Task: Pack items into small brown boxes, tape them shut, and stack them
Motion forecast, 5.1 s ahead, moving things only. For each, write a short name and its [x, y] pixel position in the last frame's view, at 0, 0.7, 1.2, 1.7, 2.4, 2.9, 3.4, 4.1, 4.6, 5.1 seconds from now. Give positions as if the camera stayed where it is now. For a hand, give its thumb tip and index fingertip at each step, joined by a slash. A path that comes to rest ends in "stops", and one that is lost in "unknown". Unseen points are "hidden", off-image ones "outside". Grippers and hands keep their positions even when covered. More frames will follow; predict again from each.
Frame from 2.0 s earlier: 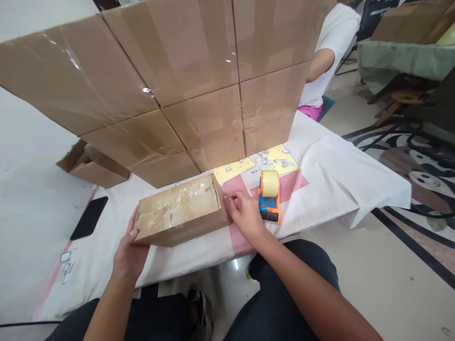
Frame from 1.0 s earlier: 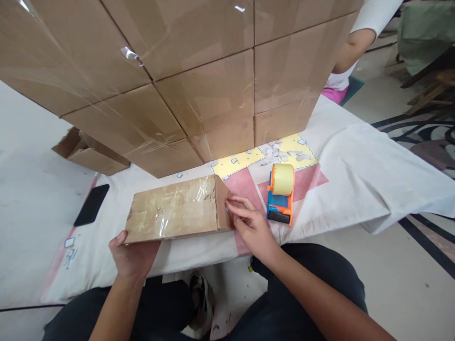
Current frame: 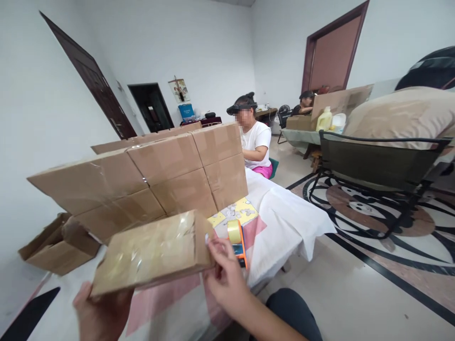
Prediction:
sealed small brown box: [153, 252] [281, 199] [257, 179] stops
small brown box with flaps: [58, 247] [58, 247] [58, 247] [58, 247] [58, 247] [58, 247] [58, 247] [47, 244] outside [54, 319]
purple tissue pack: hidden hidden hidden [82, 225] [82, 225] [82, 225] [82, 225] [87, 217] [39, 240] [142, 253]
left hand: [93, 275]/[111, 258] [250, 192]/[245, 187] [120, 283]/[128, 282] [59, 304]/[72, 299] [44, 307]/[58, 302] [53, 305]/[68, 299] [39, 291]/[50, 287] [43, 245]/[26, 253] outside outside
right hand: [207, 277]/[204, 240] [275, 225]/[295, 213] [238, 187]/[242, 190] [63, 263]/[67, 269] [88, 265]/[88, 267] [203, 225]/[206, 225] [94, 259]/[107, 262] [73, 232]/[86, 226] [51, 256]/[51, 256] [158, 268]/[162, 270]

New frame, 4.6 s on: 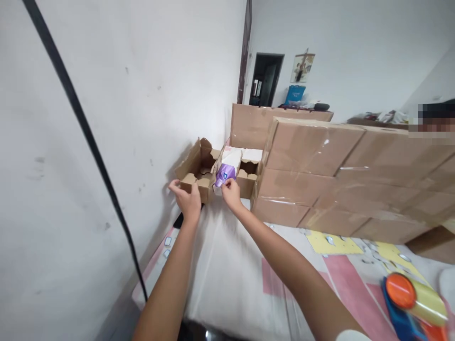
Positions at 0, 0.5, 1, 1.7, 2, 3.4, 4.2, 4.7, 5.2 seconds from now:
small brown box with flaps: [196, 173] [238, 242] [267, 265] [316, 286] [315, 285] [295, 292] [302, 300] [314, 289] [324, 289]
purple tissue pack: [227, 170] [344, 257] [334, 270] [431, 277] [429, 270] [286, 271] [281, 276] [294, 278] [294, 278]
left hand: [194, 183]/[180, 179] [207, 240]/[200, 227] [239, 247]/[233, 225] [266, 266]/[265, 253] [298, 317]/[294, 295] [261, 279]/[255, 274] [262, 277]/[257, 272] [270, 268]/[270, 269] unknown
right hand: [224, 185]/[225, 186] [358, 288]/[360, 292] [331, 286]/[336, 255] [442, 295]/[418, 270] [415, 319]/[396, 269] [296, 296]/[272, 244] [288, 286]/[285, 269] [362, 273]/[345, 267] [363, 320]/[344, 265]

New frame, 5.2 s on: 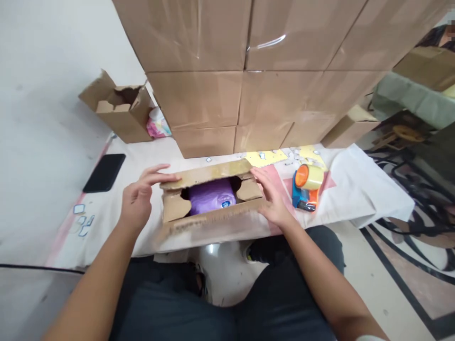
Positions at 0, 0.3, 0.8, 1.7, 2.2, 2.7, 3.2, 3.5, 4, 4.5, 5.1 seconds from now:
small brown box with flaps: [210, 195] [212, 190] [219, 196] [216, 220] stops
orange and blue tape dispenser: [307, 188] [307, 188] [307, 188] [315, 218] [326, 237] [311, 246] [309, 241] [310, 235] [315, 230] [317, 220] [320, 208]
strip of clear tape: hidden hidden hidden hidden hidden hidden hidden hidden hidden [319, 237] [301, 235]
right hand: [252, 206]/[249, 170] [248, 190]/[255, 163] [281, 180]/[293, 159] [324, 205]/[310, 201] [352, 223]/[318, 200] [341, 226]/[299, 206] [335, 224]/[300, 210] [333, 218]/[297, 205] [344, 212]/[305, 203] unknown

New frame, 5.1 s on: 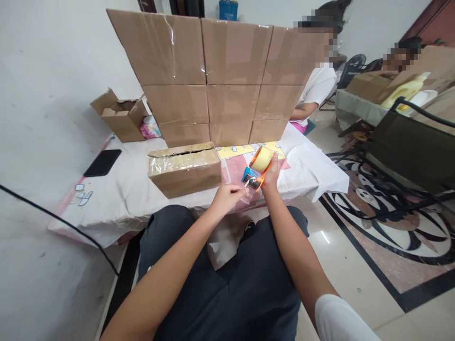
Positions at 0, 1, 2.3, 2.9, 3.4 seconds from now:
orange and blue tape dispenser: [258, 168] [260, 176] hidden [221, 175] [221, 175]
strip of clear tape: [247, 188] [255, 193] [235, 179] [223, 165] [180, 152]
left hand: [248, 191]/[249, 197] [261, 192]/[256, 197] [242, 178]/[240, 182] [228, 171]/[225, 168] [191, 170]/[162, 140]

